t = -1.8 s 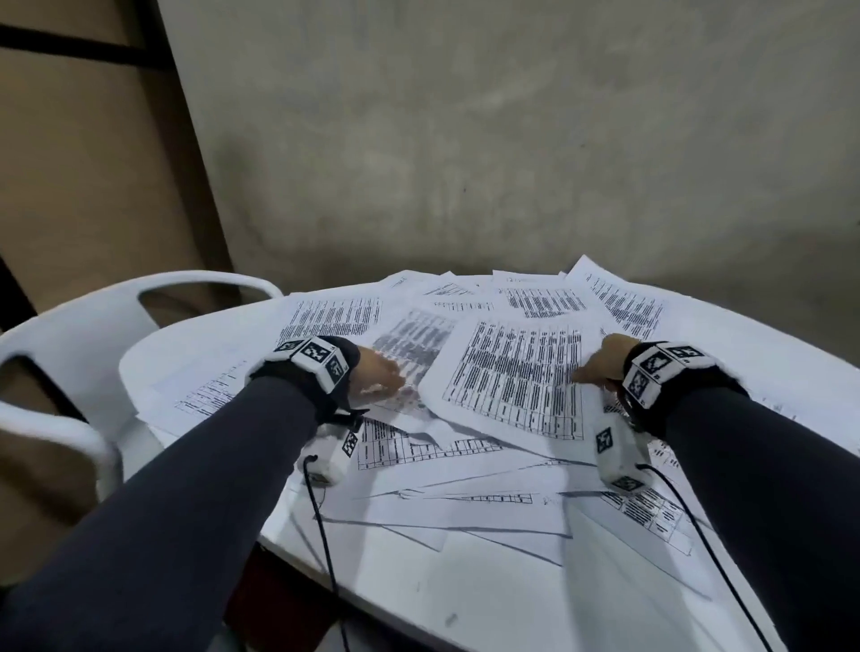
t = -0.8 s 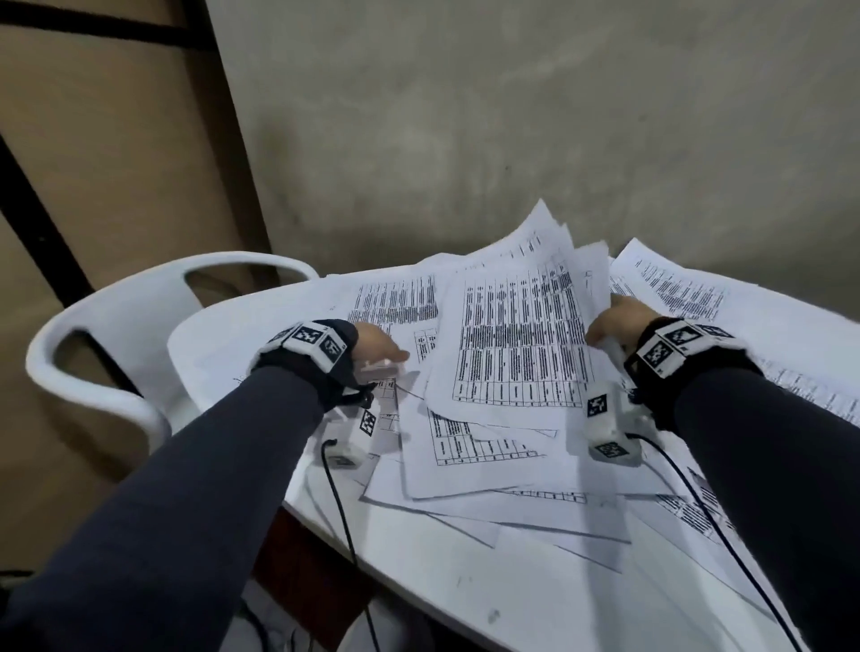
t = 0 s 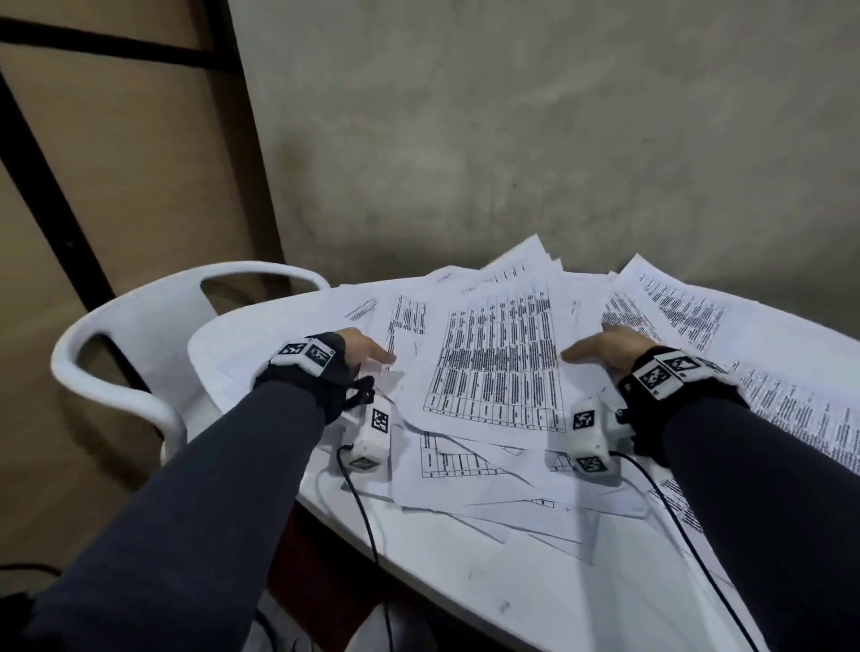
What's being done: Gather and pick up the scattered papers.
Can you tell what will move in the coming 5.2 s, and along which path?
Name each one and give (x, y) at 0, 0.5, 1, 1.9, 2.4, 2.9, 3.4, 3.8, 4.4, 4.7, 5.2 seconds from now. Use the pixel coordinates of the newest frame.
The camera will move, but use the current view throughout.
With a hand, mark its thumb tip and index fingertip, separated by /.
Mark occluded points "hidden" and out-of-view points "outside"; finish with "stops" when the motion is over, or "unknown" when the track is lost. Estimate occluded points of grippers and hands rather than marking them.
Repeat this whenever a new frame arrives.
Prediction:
stack of printed papers: (492, 360) (488, 312) (517, 355) (629, 243) (614, 194) (552, 257) (544, 231) (566, 229) (584, 240) (597, 224) (559, 239)
left hand: (393, 360)/(378, 366) (405, 328)/(399, 333) (431, 374)/(421, 377) (417, 381)/(406, 375) (368, 145)/(459, 181) (433, 295)/(434, 299) (418, 223)/(411, 253) (413, 264)/(416, 261) (461, 313)/(489, 312) (352, 261)/(434, 266) (468, 271)/(467, 270)
right hand: (552, 371)/(575, 358) (557, 354)/(568, 359) (587, 369)/(601, 344) (737, 270)/(759, 229) (713, 230)/(740, 193) (646, 288)/(666, 275) (606, 302)/(618, 319) (635, 297)/(632, 307) (618, 299)/(605, 304) (631, 285)/(635, 301) (625, 297)/(627, 292)

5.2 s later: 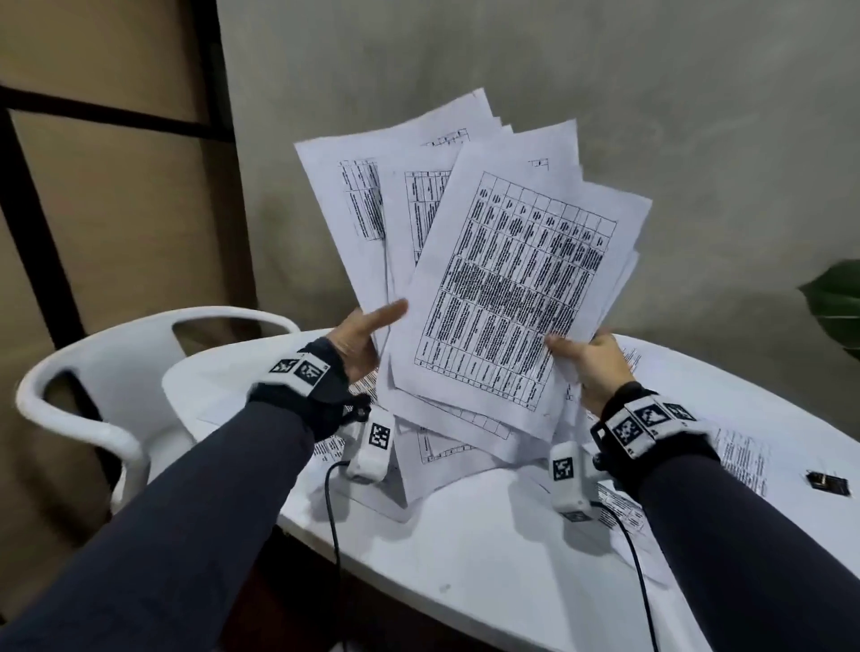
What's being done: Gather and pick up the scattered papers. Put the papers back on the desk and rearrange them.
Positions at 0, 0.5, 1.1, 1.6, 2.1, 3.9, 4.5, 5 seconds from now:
stack of printed papers: (490, 289) (473, 296) (475, 282) (462, 329) (398, 416) hidden (408, 426) (448, 422)
left hand: (418, 308)/(421, 312) (440, 311)/(411, 294) (431, 263)/(389, 261) (431, 322)/(403, 303) (351, 393)/(331, 387) unknown
right hand: (544, 335)/(548, 332) (525, 321)/(547, 308) (529, 280)/(549, 273) (499, 322)/(525, 309) (575, 448)/(587, 428) (520, 384)/(550, 378) (587, 302)/(604, 295) (501, 394)/(512, 390)

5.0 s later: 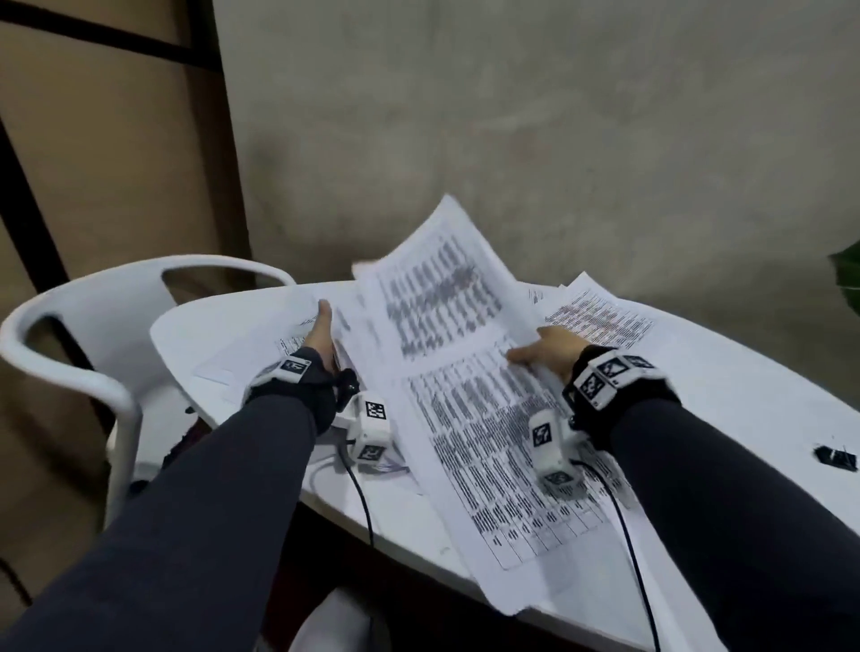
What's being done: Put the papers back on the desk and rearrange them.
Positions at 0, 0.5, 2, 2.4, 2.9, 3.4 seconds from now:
stack of printed papers: (450, 383) (461, 394) (441, 360) (487, 234) (469, 202) (450, 230)
left hand: (338, 302)/(374, 323) (373, 371)/(357, 369) (379, 333)/(356, 321) (422, 226)/(403, 213) (417, 242)/(382, 227) (404, 236)/(369, 227)
right hand: (507, 356)/(517, 353) (529, 405)/(548, 368) (485, 343)/(490, 320) (544, 229)/(557, 208) (513, 225)/(539, 220) (476, 261)/(511, 236)

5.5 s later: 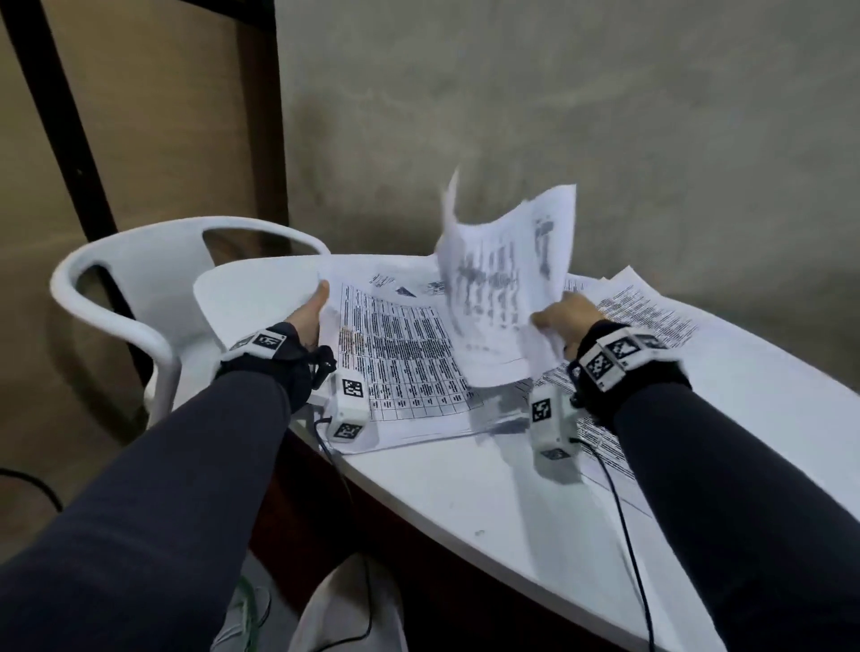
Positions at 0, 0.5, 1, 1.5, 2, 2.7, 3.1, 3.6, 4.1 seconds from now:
stack of printed papers: (396, 360) (406, 353) (406, 351) (407, 352) (406, 335) (433, 319) (435, 317) (437, 317) (443, 335)
left hand: (334, 287)/(335, 317) (348, 289)/(356, 303) (384, 327)/(357, 346) (347, 360)/(334, 355) (345, 347)/(358, 362) (376, 324)/(384, 323) (374, 322)/(393, 324) (387, 325)/(383, 325) (397, 338)/(392, 338)
right hand: (534, 321)/(546, 316) (479, 376)/(471, 368) (460, 370)/(474, 346) (583, 417)/(621, 376) (613, 386)/(626, 380) (625, 349)/(643, 346) (575, 335)/(628, 324) (603, 334)/(607, 333) (678, 216)/(712, 210)

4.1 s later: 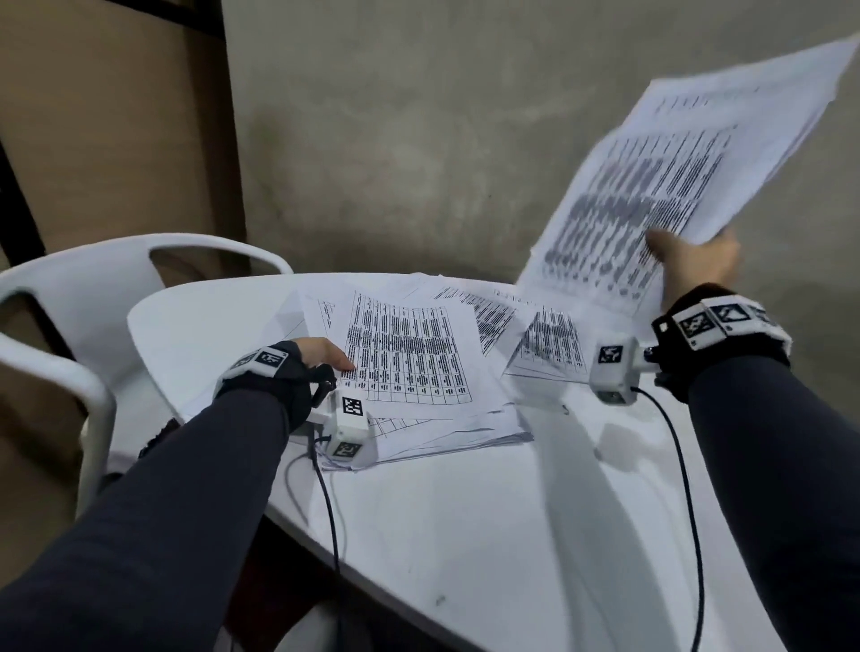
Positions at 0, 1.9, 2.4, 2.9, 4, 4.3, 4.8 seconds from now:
stack of printed papers: (406, 363) (357, 354) (370, 363) (386, 374) (419, 361) (419, 365) (398, 365)
left hand: (354, 369)/(350, 368) (293, 348)/(278, 347) unknown
right hand: (642, 236)/(676, 229) (474, 325)/(510, 330) unknown

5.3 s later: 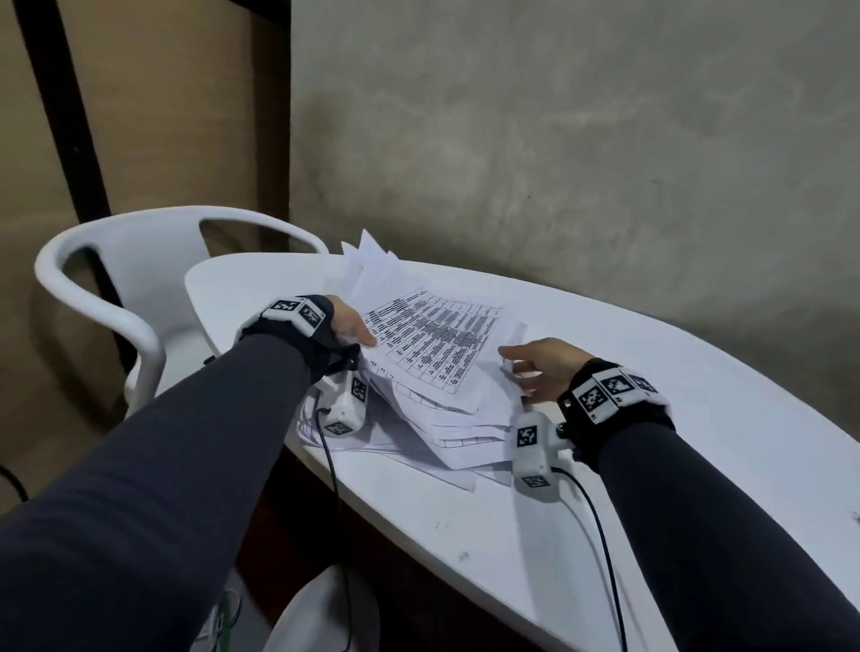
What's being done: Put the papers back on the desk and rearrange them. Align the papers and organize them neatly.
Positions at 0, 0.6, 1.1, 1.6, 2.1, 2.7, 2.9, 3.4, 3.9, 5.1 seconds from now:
stack of printed papers: (433, 352) (485, 307) (606, 186) (584, 248) (584, 233) (549, 275) (544, 282) (545, 279) (538, 292) (528, 290)
left hand: (374, 349)/(356, 343) (413, 312)/(407, 266) (482, 236)/(462, 208) (495, 223)/(508, 223) (552, 200)/(502, 199) (538, 207)/(472, 174) (524, 251)/(457, 202) (540, 222)/(467, 172) (507, 242)/(482, 192) (518, 216)/(433, 96)
right hand: (496, 360)/(509, 365) (531, 337)/(540, 364) (670, 216)/(691, 229) (635, 302)/(672, 291) (651, 226)/(681, 236) (615, 245)/(668, 233) (588, 290)/(604, 300) (653, 184)/(758, 143) (523, 183)/(594, 109) (593, 223)/(743, 158)

